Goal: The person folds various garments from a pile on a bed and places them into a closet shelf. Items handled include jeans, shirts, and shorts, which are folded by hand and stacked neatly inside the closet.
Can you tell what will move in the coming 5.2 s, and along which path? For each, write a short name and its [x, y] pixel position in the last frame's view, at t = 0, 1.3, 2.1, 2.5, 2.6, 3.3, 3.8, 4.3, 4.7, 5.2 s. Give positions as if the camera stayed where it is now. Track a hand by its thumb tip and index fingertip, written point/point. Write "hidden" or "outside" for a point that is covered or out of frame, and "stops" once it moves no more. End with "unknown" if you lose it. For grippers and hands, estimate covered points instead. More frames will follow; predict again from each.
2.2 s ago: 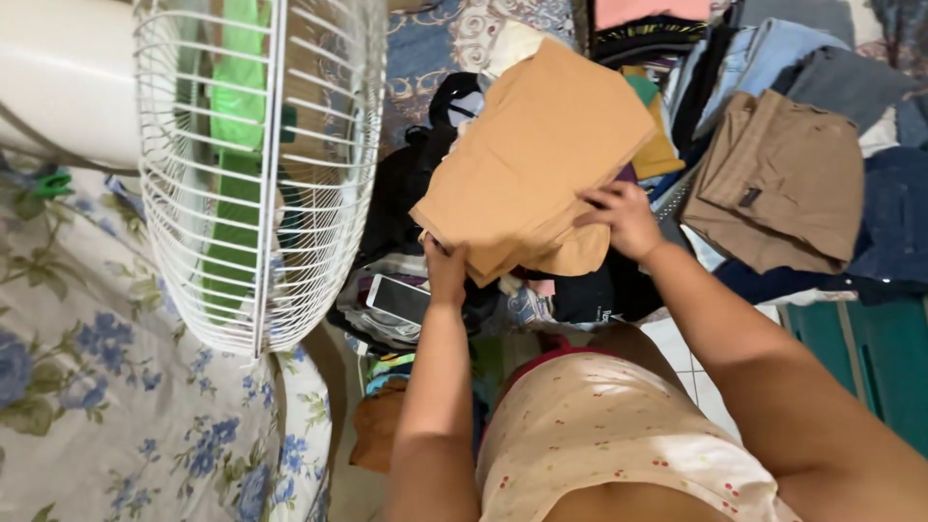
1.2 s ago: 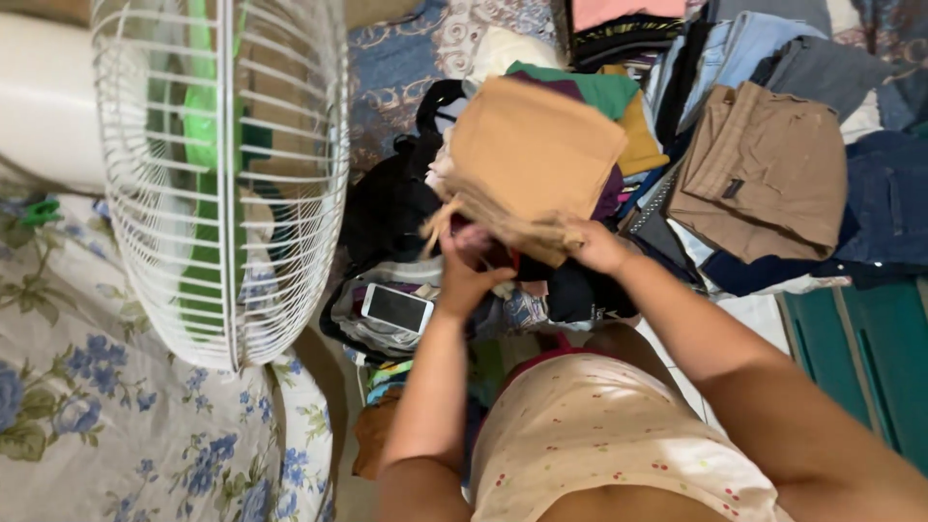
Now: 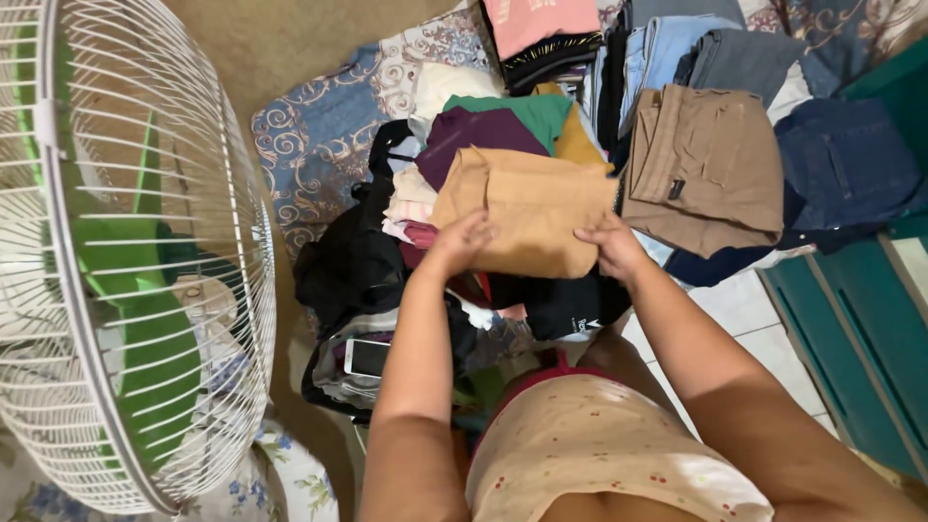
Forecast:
light orange drawstring shorts: [528, 212] [597, 138] [724, 162] [715, 157] [714, 155] [753, 133] [845, 168] outside outside outside
brown khaki shorts: [705, 167] [705, 167] [705, 167] [691, 248] [690, 246] [726, 246] hidden hidden hidden hidden
left hand: [492, 234]/[487, 214] [531, 162]/[486, 150] [683, 164]/[645, 153] [664, 147]/[628, 140] [676, 149]/[631, 156] [691, 149]/[660, 140] [744, 192]/[749, 163] outside outside outside
right hand: [564, 230]/[576, 200] [629, 182]/[666, 152] [779, 210]/[803, 201] [781, 149]/[776, 167] [775, 149]/[762, 165] [817, 148]/[842, 90] outside outside outside outside

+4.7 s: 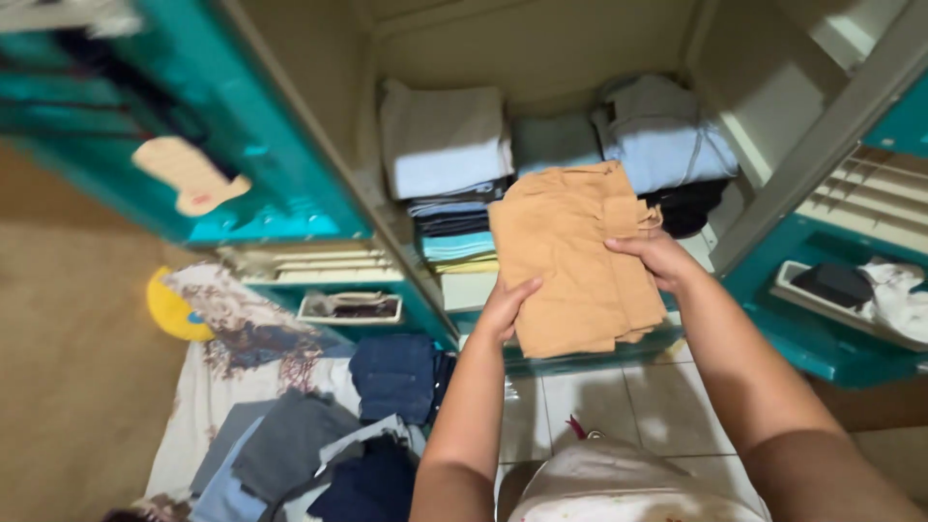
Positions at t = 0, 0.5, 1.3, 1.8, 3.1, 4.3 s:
light orange drawstring shorts: [576, 258] [603, 164] [555, 165] [544, 167] [547, 161] [550, 157]
left hand: [544, 278]/[522, 259] [566, 218]/[544, 191] [527, 201]/[509, 213] [598, 206]/[577, 161] [531, 164]/[526, 174] [548, 213]/[563, 192]
right hand: [596, 247]/[600, 232] [631, 150]/[651, 130] [572, 142]/[583, 143] [578, 123]/[584, 125] [585, 122]/[581, 109] [527, 142]/[517, 134]

